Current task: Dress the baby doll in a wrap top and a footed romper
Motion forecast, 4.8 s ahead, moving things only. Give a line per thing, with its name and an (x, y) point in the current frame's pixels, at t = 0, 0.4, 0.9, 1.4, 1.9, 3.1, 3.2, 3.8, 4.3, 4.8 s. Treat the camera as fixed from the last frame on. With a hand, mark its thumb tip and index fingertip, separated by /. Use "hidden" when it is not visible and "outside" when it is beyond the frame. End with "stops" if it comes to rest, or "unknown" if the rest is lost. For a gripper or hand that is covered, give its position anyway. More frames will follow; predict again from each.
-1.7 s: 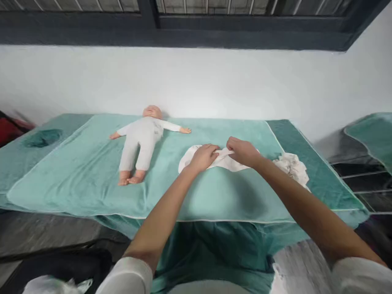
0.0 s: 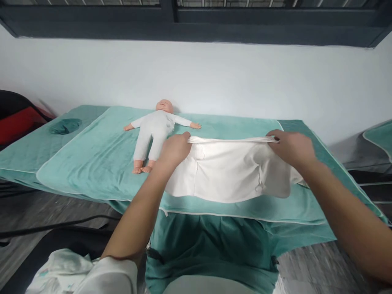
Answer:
white printed wrap top: (230, 167) (221, 160) (221, 157) (221, 149) stops
left hand: (187, 142)/(189, 141) (212, 151)/(214, 148) (214, 143)/(208, 132) (212, 133)/(207, 123) (214, 135)/(214, 136) (213, 135)/(209, 131) (213, 135)/(209, 131) (207, 159)/(206, 163) (177, 144)/(174, 141) (175, 143)/(177, 137)
right hand: (272, 142)/(269, 137) (229, 153)/(225, 148) (230, 145)/(237, 137) (228, 132)/(237, 127) (229, 134)/(235, 131) (229, 134)/(234, 131) (229, 134)/(234, 131) (220, 141)/(221, 137) (221, 148)/(222, 143) (221, 148)/(222, 143)

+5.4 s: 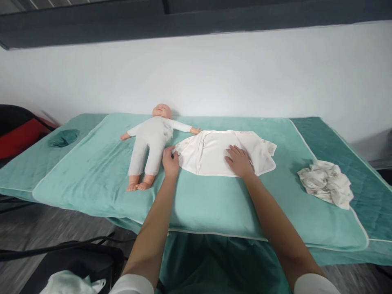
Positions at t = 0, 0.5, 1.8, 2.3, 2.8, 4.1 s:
baby doll: (154, 133) (154, 133) (153, 133) (199, 134) (227, 145) (232, 144)
white printed wrap top: (222, 153) (221, 154) (246, 163) (246, 163) (246, 163) hidden
left hand: (175, 152)/(176, 147) (176, 154)/(180, 149) (144, 137)/(150, 141) (192, 141)/(193, 139) unknown
right hand: (227, 157)/(226, 150) (254, 146)/(253, 138) (156, 115)/(163, 112) (198, 109)/(204, 107) (228, 119)/(232, 114) (198, 140)/(202, 136)

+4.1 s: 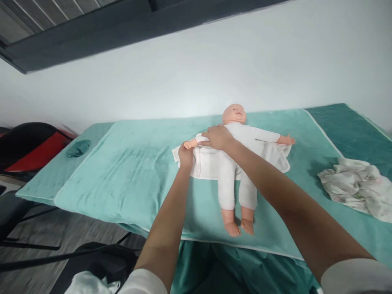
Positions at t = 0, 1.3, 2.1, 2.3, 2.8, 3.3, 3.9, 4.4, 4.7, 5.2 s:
baby doll: (236, 145) (240, 146) (228, 148) (228, 148) (228, 148) (225, 145) (218, 143) (216, 144) (217, 144) (220, 150)
white printed wrap top: hidden (211, 156) (247, 161) (215, 163) (243, 158) (250, 162) (241, 160) (244, 157) (238, 156) (223, 156)
right hand: (199, 143)/(204, 138) (259, 129)/(261, 124) (238, 138)/(239, 129) (238, 138)/(239, 130) (271, 130)/(272, 127) (288, 131)/(291, 123) (269, 135)/(270, 140) (286, 116)/(270, 126) (258, 133)/(255, 130) (244, 147)/(235, 140)

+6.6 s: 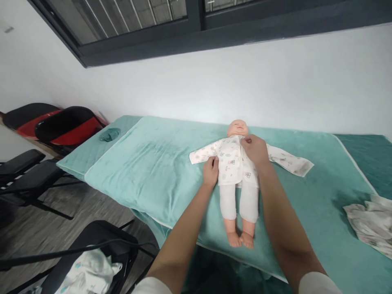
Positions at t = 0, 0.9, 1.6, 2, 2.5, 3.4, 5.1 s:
baby doll: (237, 160) (237, 160) (247, 153) stops
white printed wrap top: (234, 161) (239, 159) (247, 152) (246, 153) (244, 152) (242, 151) (258, 152)
left hand: (217, 158)/(220, 161) (222, 160)/(223, 160) (232, 157)/(231, 148) (220, 155)/(219, 153) (205, 158)/(206, 153) (200, 155)/(200, 152) (210, 159)/(213, 158)
right hand: (243, 140)/(243, 144) (259, 164)/(259, 169) (267, 162)/(266, 159) (269, 168)/(270, 164) (264, 185)/(262, 182) (318, 163)/(321, 155) (284, 179)/(286, 173)

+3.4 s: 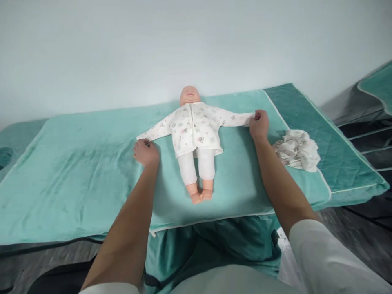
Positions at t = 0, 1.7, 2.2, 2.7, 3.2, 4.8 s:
white printed wrap top: (196, 127) (206, 124) stops
left hand: (150, 145)/(149, 142) (158, 147)/(161, 144) (179, 168)/(183, 158) (180, 166)/(181, 159) (177, 165)/(180, 158) unknown
right hand: (254, 119)/(255, 111) (229, 141)/(231, 136) (225, 184)/(219, 177) (225, 184)/(219, 178) (232, 180)/(229, 174) (271, 282)/(267, 280)

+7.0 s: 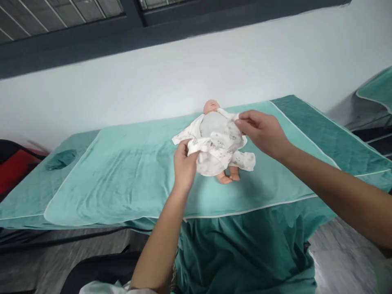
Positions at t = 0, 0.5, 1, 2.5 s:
white printed footed romper: (218, 152) (217, 158) (229, 161) (219, 159)
left hand: (200, 149)/(198, 143) (214, 135)/(214, 124) (224, 151)/(220, 154) (208, 129)/(214, 129)

